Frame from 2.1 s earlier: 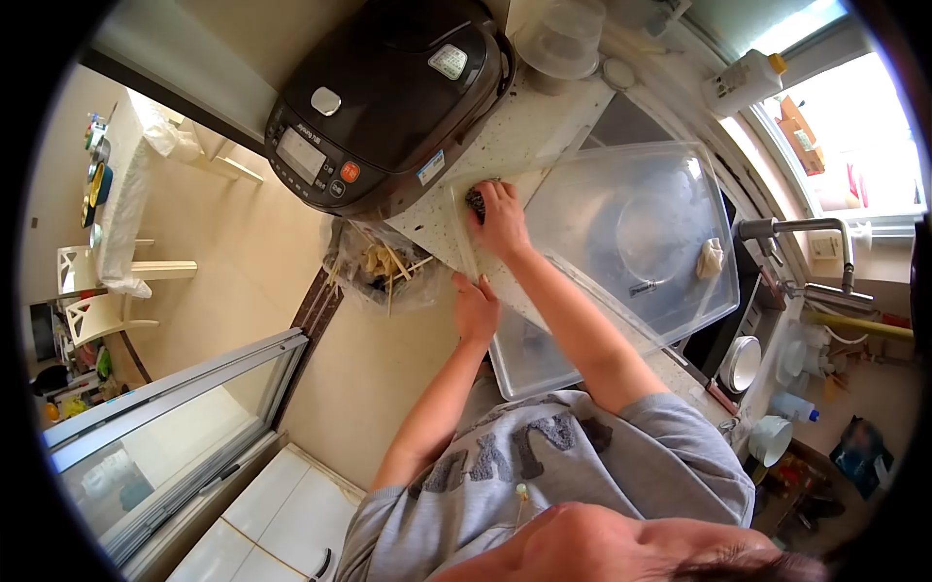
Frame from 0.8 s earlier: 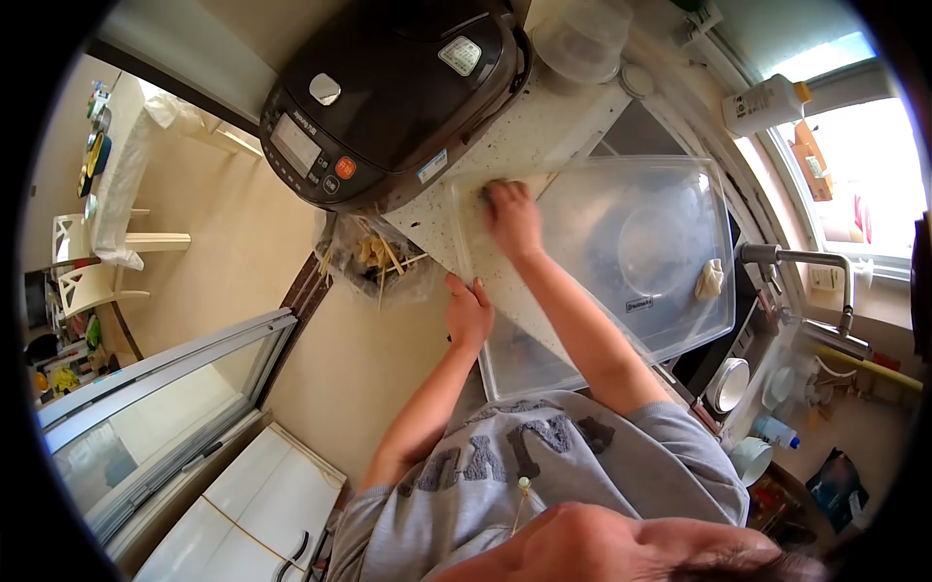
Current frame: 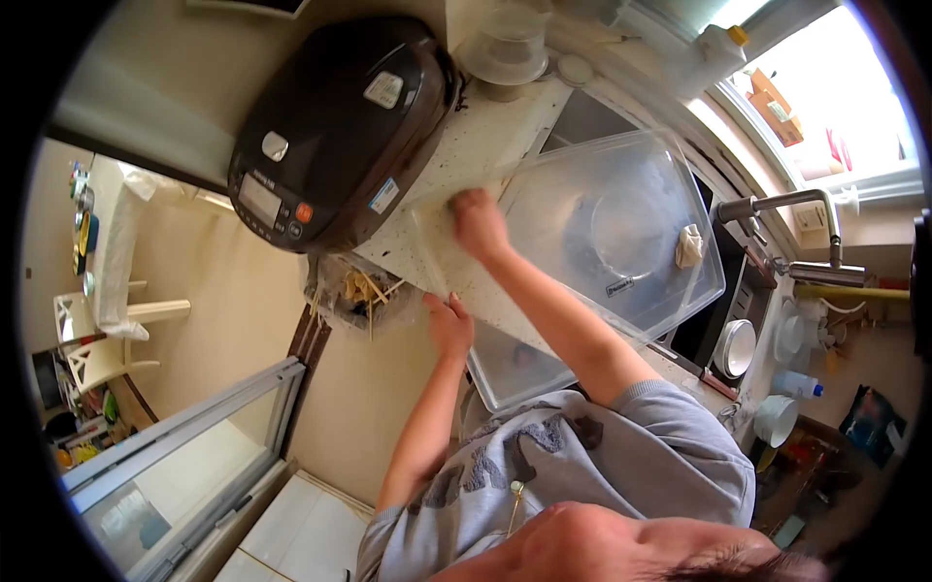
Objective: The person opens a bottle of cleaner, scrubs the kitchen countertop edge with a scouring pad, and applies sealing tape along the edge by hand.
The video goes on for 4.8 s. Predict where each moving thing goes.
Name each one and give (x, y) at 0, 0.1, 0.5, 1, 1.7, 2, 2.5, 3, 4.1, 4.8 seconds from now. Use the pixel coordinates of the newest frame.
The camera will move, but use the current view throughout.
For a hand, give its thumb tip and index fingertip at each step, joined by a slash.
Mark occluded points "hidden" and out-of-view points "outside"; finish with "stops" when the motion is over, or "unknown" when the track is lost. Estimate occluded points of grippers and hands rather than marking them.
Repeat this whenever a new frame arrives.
large clear plastic lid: (565, 262) (568, 260) (578, 254) (585, 247) (578, 241) stops
steel wool scouring pad: (457, 204) (465, 201) (534, 181) (600, 159) (548, 174) (548, 170) (559, 169) (601, 159) (558, 167) (549, 166)
left hand: (455, 294)/(439, 296) (454, 295)/(438, 297) (484, 254)/(461, 228) (499, 221)/(484, 194) (495, 228)/(483, 195) stops
right hand: (475, 208)/(470, 193) (483, 207)/(476, 192) (537, 193)/(536, 174) (597, 171)/(594, 160) (556, 182)/(556, 173) (544, 185)/(548, 176) (562, 180)/(566, 170) (587, 167)/(588, 157) (571, 175)/(567, 167) (553, 178)/(553, 173)

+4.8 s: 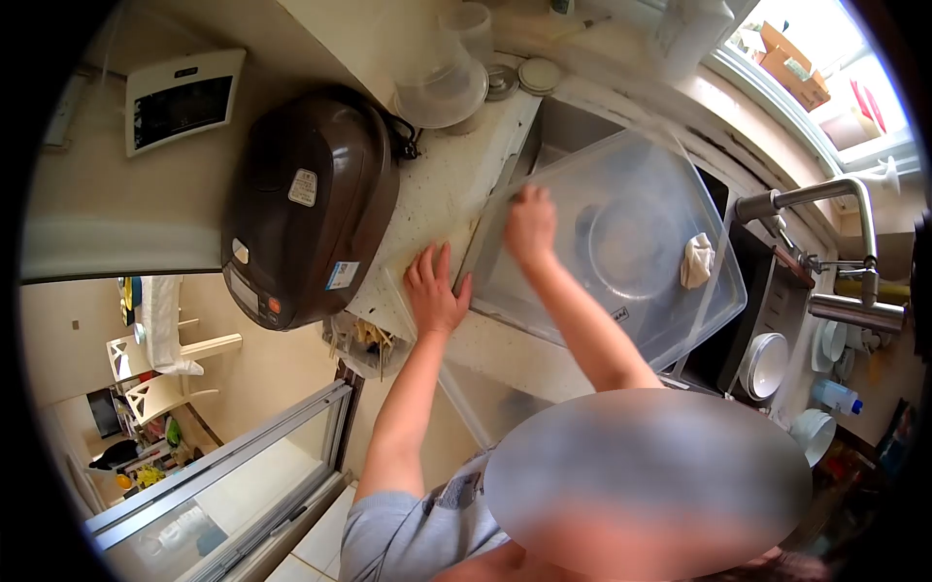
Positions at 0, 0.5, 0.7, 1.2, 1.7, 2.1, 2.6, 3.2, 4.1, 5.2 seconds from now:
large clear plastic lid: (555, 278) (560, 276) (562, 276) (555, 277) (552, 289) (542, 292) (538, 297) (547, 290) (551, 298) (517, 321)
steel wool scouring pad: (518, 198) (516, 202) (594, 163) (502, 209) (485, 220) (519, 209) (493, 214) (472, 229) (436, 249) (394, 275)
right hand: (525, 210)/(524, 204) (531, 212)/(530, 201) (573, 185)/(576, 178) (520, 213)/(521, 207) (489, 237)/(489, 222) (509, 219)/(511, 204) (485, 235)/(484, 228) (494, 233)/(493, 220) (450, 262)/(447, 249) (408, 277)/(394, 266)

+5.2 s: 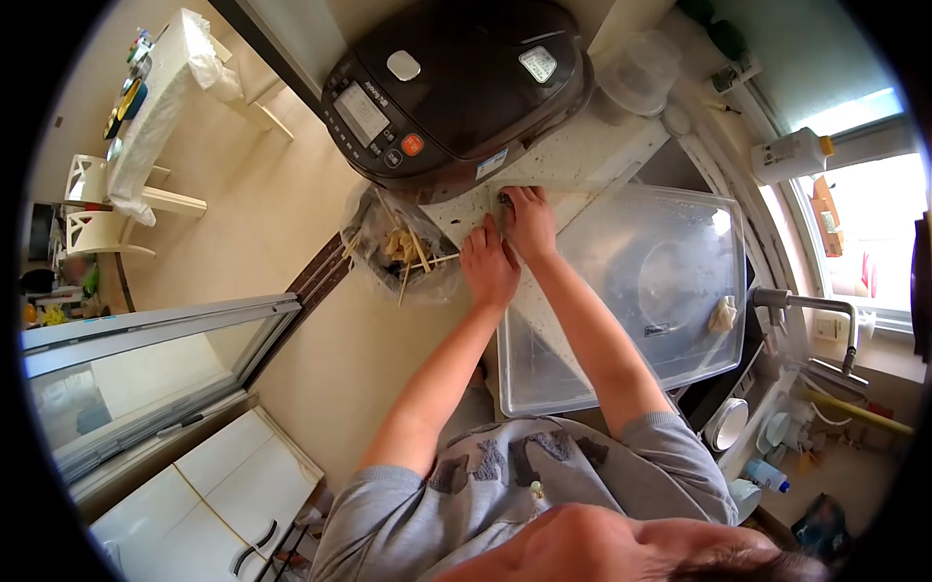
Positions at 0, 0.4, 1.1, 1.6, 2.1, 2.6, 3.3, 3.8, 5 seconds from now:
steel wool scouring pad: (507, 199) (529, 197) (547, 197) (620, 201) (529, 207) (507, 202) (506, 207) (511, 241) (517, 245)
left hand: (504, 242)/(489, 215) (504, 245)/(490, 218) (505, 243)/(492, 216) (504, 242)/(490, 216) (510, 314)/(484, 284) (510, 327)/(489, 295) stops
right hand: (521, 209)/(513, 191) (538, 208)/(533, 192) (569, 204)/(563, 194) (608, 209)/(606, 198) (529, 218)/(534, 197) (516, 223)/(509, 206) (519, 225)/(507, 210) (523, 247)/(509, 233) (520, 238)/(526, 224)

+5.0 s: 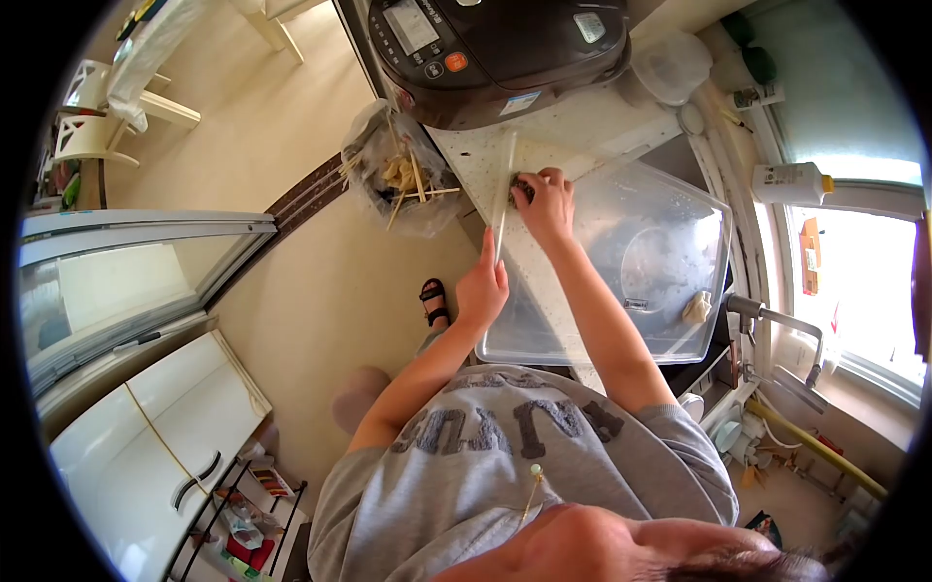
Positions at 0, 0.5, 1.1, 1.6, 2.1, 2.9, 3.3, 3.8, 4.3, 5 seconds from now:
large clear plastic lid: (600, 259) (599, 257) (602, 252) (599, 272) (607, 265) (618, 270) (617, 258) (620, 249) stops
steel wool scouring pad: (521, 189) (519, 177) (519, 182) (506, 260) (504, 284) (619, 290) (574, 168) (681, 199) (689, 201) (700, 208)
left hand: (499, 265)/(485, 230) (500, 266)/(486, 231) (500, 269)/(486, 233) (493, 253)/(488, 231) (496, 248)/(491, 234) (504, 250)/(492, 220) (552, 177)/(551, 152) stops
right hand: (526, 183)/(534, 172) (516, 184)/(516, 183) (516, 183)/(517, 184) (510, 241)/(509, 239) (500, 298)/(499, 296) (608, 294)/(627, 277) (574, 179)/(581, 163) (672, 195)/(672, 189) (685, 198)/(683, 194) (689, 202)/(686, 201)

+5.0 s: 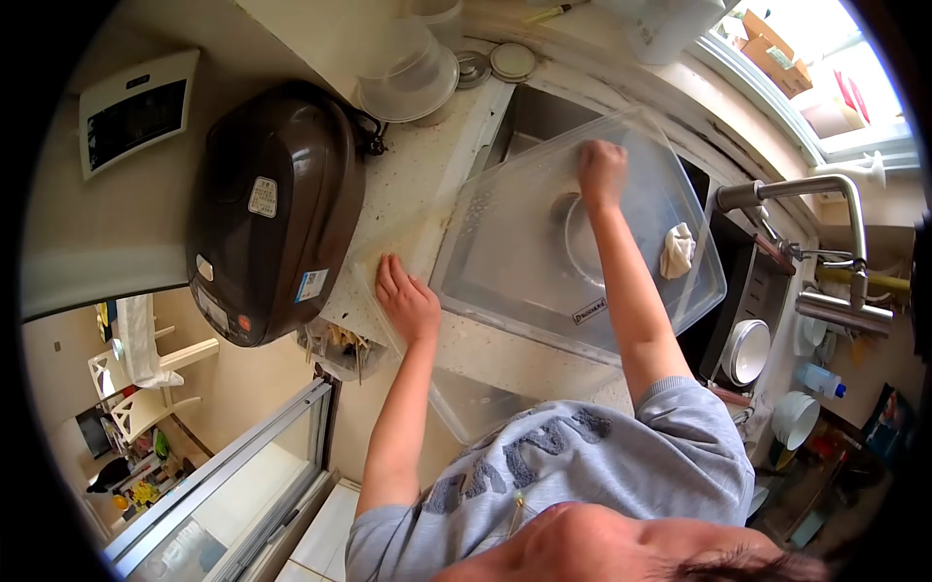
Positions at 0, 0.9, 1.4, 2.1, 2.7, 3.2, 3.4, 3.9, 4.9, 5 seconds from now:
large clear plastic lid: (530, 274) (531, 285) (533, 291) (571, 310) (538, 305) (521, 281) (502, 279) (498, 266) stops
steel wool scouring pad: (591, 151) (452, 211) (658, 277) (695, 387) (627, 384) (413, 325) (407, 317) (418, 238) (424, 217) (417, 232)
crumpled white cloth: (677, 250) (677, 250) (679, 247) (675, 346) stops
left hand: (410, 278)/(394, 258) (410, 280)/(393, 261) (427, 379)/(390, 370) (422, 373)/(413, 362) (372, 324)/(356, 319) (395, 320)/(383, 316) (394, 316)/(384, 315) stops
right hand: (574, 157)/(571, 160) (464, 212)/(463, 212) (656, 269)/(670, 250) (700, 376)/(715, 370) (630, 364)/(624, 355) (423, 339)/(409, 322) (414, 331)/(406, 320) (419, 257)/(414, 246) (426, 228)/(418, 221) (422, 251)/(413, 243)

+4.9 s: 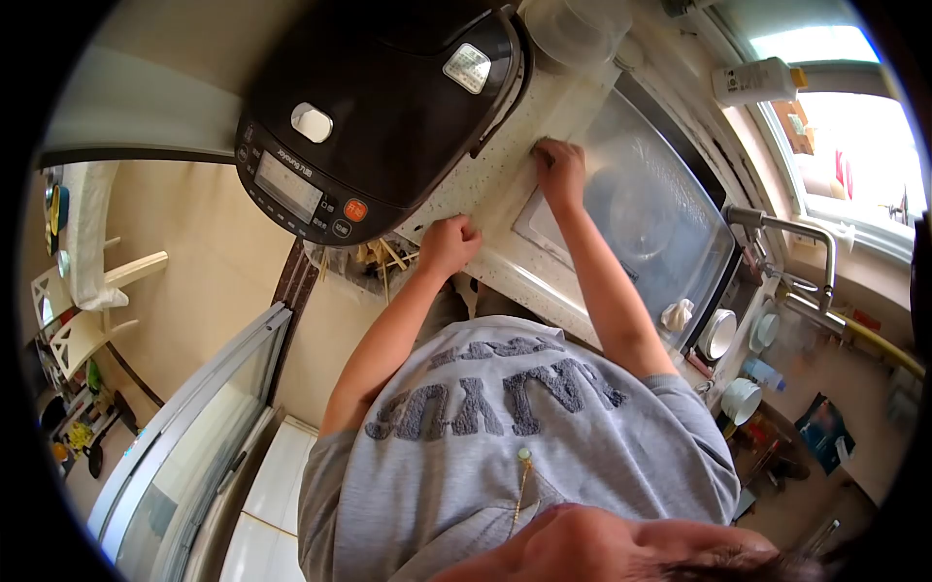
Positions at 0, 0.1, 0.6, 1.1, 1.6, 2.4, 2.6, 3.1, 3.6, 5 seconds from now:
large clear plastic lid: (604, 212) (607, 214) (616, 227) (620, 224) (616, 217) (615, 211) (614, 211) (605, 216) stops
steel wool scouring pad: (542, 153) (530, 164) (517, 186) (513, 194) (508, 195) (559, 126) (523, 176) (503, 224) (501, 215) (496, 237)
left hand: (478, 233)/(464, 242) (480, 234)/(467, 243) (481, 234)/(468, 244) (481, 234)/(467, 244) (480, 232)/(466, 243) (481, 231)/(467, 244) (482, 231)/(466, 244) (478, 224)/(469, 240) (519, 176)/(504, 168) (519, 175)/(500, 167)
right hand: (540, 163)/(534, 154) (529, 182)/(523, 172) (517, 201)/(512, 194) (519, 202)/(515, 197) (514, 201)/(511, 196) (555, 135)/(554, 134) (524, 184)/(520, 178) (504, 237)/(503, 221) (502, 230)/(500, 210) (499, 241)/(498, 237)

